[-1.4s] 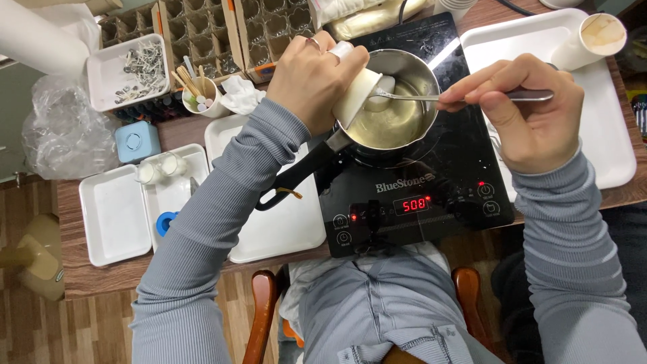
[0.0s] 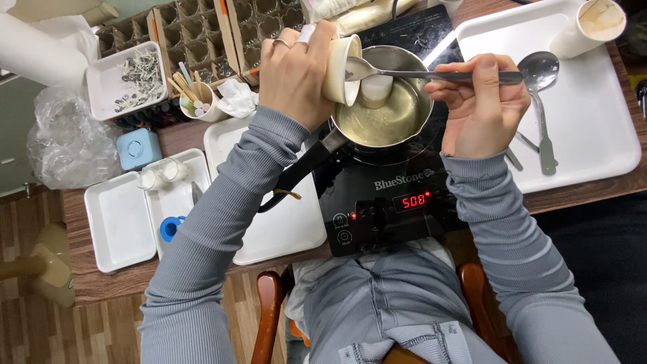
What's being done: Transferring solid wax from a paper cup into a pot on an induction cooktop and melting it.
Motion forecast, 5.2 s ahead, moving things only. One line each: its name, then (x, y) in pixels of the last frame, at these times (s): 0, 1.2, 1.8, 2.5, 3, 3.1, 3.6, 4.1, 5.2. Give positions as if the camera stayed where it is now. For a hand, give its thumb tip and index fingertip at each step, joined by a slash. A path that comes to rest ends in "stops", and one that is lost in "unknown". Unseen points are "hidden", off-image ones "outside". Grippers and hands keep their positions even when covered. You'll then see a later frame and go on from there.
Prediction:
paper cup of white wax: (341, 71) (325, 60) (343, 71) (347, 74) (344, 79) (344, 79) (341, 73) (345, 79) (338, 89)
long metal spoon: (433, 75) (442, 97) (418, 107) (421, 108) (441, 91) (442, 87) (441, 82) (451, 76) (445, 87)
left hand: (331, 78)/(327, 31) (332, 85)/(309, 35) (348, 97)/(329, 43) (352, 96)/(338, 43) (346, 95)/(332, 44) (340, 93)/(334, 43) (344, 97)/(333, 32) (350, 99)/(346, 39) (345, 121)/(341, 54)
right hand: (491, 57)/(468, 65) (478, 85)/(465, 90) (436, 134)/(436, 122) (441, 133)/(438, 124) (488, 90)/(470, 93) (499, 76)/(477, 87) (501, 73)/(481, 81) (504, 66)/(483, 77) (486, 85)/(473, 83)

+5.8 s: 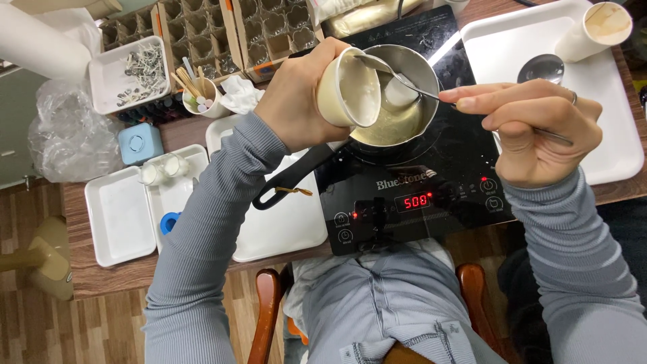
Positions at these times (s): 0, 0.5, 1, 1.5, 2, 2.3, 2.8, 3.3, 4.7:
paper cup of white wax: (348, 89) (352, 78) (353, 66) (354, 75) (361, 79) (353, 73) (334, 67) (324, 66) (350, 99)
long metal spoon: (457, 103) (455, 98) (443, 92) (446, 92) (460, 75) (465, 78) (430, 117) (451, 108) (463, 85)
left hand: (359, 128)/(357, 57) (357, 104)/(346, 43) (357, 88)/(339, 27) (334, 76)/(343, 32) (343, 63)/(355, 37) (332, 57)/(349, 30) (341, 92)/(324, 29) (341, 99)/(302, 35) (354, 139)/(361, 79)
right hand: (501, 119)/(490, 116) (510, 107)/(490, 105) (500, 99)/(477, 108) (502, 89)/(476, 100) (532, 61)/(497, 79) (535, 59)/(503, 73) (418, 117)/(414, 112) (441, 110)/(433, 104) (539, 65)/(505, 85)

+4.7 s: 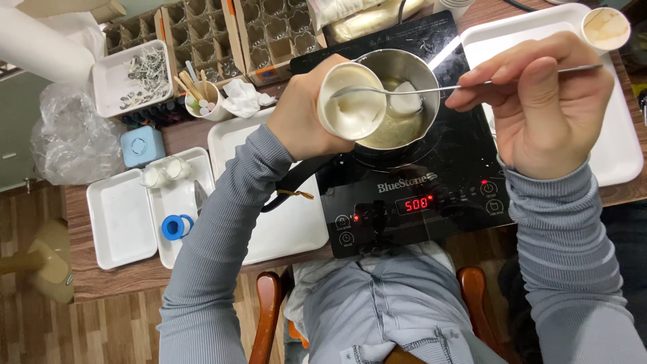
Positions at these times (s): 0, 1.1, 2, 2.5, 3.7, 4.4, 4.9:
paper cup of white wax: (351, 100) (332, 72) (358, 102) (351, 90) (354, 71) (338, 64) (322, 72)
long metal spoon: (463, 86) (444, 116) (452, 79) (441, 61) (456, 50) (416, 101) (442, 68)
left hand: (355, 139)/(362, 80) (355, 110)/(330, 40) (371, 136)/(373, 72) (360, 123)/(357, 61) (339, 66)/(351, 28) (344, 94)/(314, 41) (340, 108)/(303, 42)
right hand: (539, 66)/(505, 86) (532, 117)/(495, 116) (572, 13)/(529, 49) (526, 1)/(496, 37) (526, 18)/(494, 48) (419, 97)/(415, 96) (460, 52)/(451, 60)

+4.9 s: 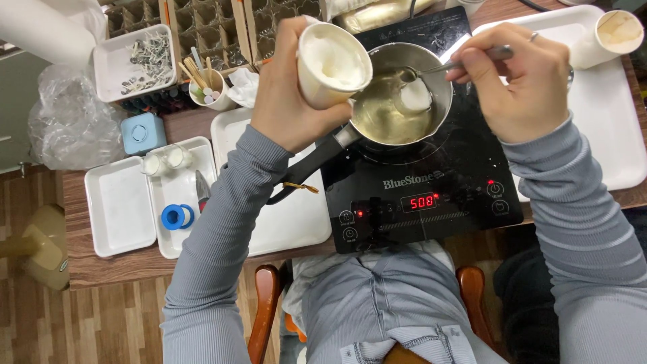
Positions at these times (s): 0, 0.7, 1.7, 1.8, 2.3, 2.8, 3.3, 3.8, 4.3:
paper cup of white wax: (333, 66) (332, 65) (366, 74) (364, 73) (357, 67) (358, 72) (359, 84) (359, 95) (361, 108)
long metal spoon: (453, 66) (504, 62) (456, 106) (443, 111) (440, 116) (435, 109) (447, 108) (458, 104) (478, 82)
left hand: (348, 103)/(315, 34) (350, 108)/(338, 49) (379, 107)/(355, 44) (374, 106)/(352, 51) (369, 108)/(353, 44) (368, 113)/(354, 38) (361, 127)/(360, 65) (358, 139)/(361, 77) (358, 151)/(371, 87)
right hand: (471, 50)/(462, 58) (546, 42)/(526, 54) (483, 129)/(480, 114) (467, 142)/(467, 127) (472, 147)/(471, 139) (464, 140)/(463, 129) (483, 130)/(480, 122) (501, 115)/(495, 106) (548, 80)/(520, 81)

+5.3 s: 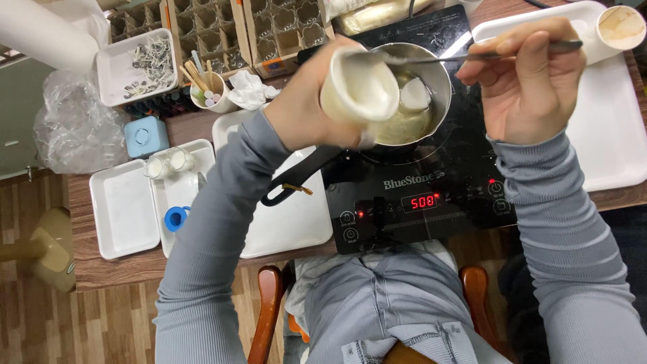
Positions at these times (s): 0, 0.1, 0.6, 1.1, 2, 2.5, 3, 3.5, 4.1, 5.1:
paper cup of white wax: (359, 87) (351, 66) (358, 81) (360, 88) (363, 93) (359, 97) (366, 61) (364, 73) (362, 85) (364, 90)
long metal spoon: (465, 57) (456, 54) (437, 80) (435, 85) (439, 76) (434, 85) (436, 76) (437, 90) (436, 92) (431, 97)
left hand: (369, 141)/(367, 64) (371, 108)/(343, 44) (361, 111)/(351, 51) (366, 124)/(361, 63) (361, 141)/(371, 86) (352, 152)/(379, 89) (376, 92)/(356, 27) (369, 106)/(365, 50) (362, 129)/(373, 68) (353, 137)/(381, 89)
right hand: (538, 41)/(507, 64) (528, 48)/(499, 61) (452, 80)/(450, 77) (448, 83)/(450, 81) (453, 75)/(452, 70) (444, 83)/(448, 78) (450, 76)/(448, 73) (449, 88)/(450, 87) (448, 89)/(450, 89) (442, 95)/(442, 94)

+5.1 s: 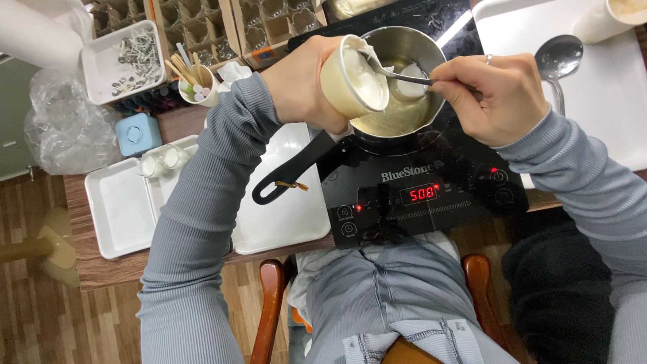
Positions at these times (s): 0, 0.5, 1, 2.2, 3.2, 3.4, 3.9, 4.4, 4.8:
paper cup of white wax: (354, 78) (352, 80) (360, 48) (357, 78) (347, 58) (348, 61) (342, 46) (347, 51) (344, 54)
long metal spoon: (427, 82) (424, 72) (431, 68) (426, 87) (419, 81) (415, 103) (431, 81) (447, 69) (434, 51)
white wax chunk: (410, 83) (410, 83) (410, 83) (410, 83) (408, 80) (404, 78) (401, 78) (397, 75) (378, 74)
left hand: (344, 129)/(372, 76) (344, 130)/(369, 81) (361, 72)/(340, 12) (339, 92)/(343, 48) (350, 84)/(333, 30) (348, 93)/(336, 29) (350, 83)/outside (348, 93)/(333, 11) (346, 85)/(332, 11)
right hand: (438, 79)/(439, 78) (436, 69)/(438, 71) (439, 74)/(440, 73) (433, 85)/(437, 86) (427, 75)/(421, 71) (428, 89)/(423, 85) (422, 85)/(422, 74) (453, 45)/(453, 49) (437, 51)/(437, 50)

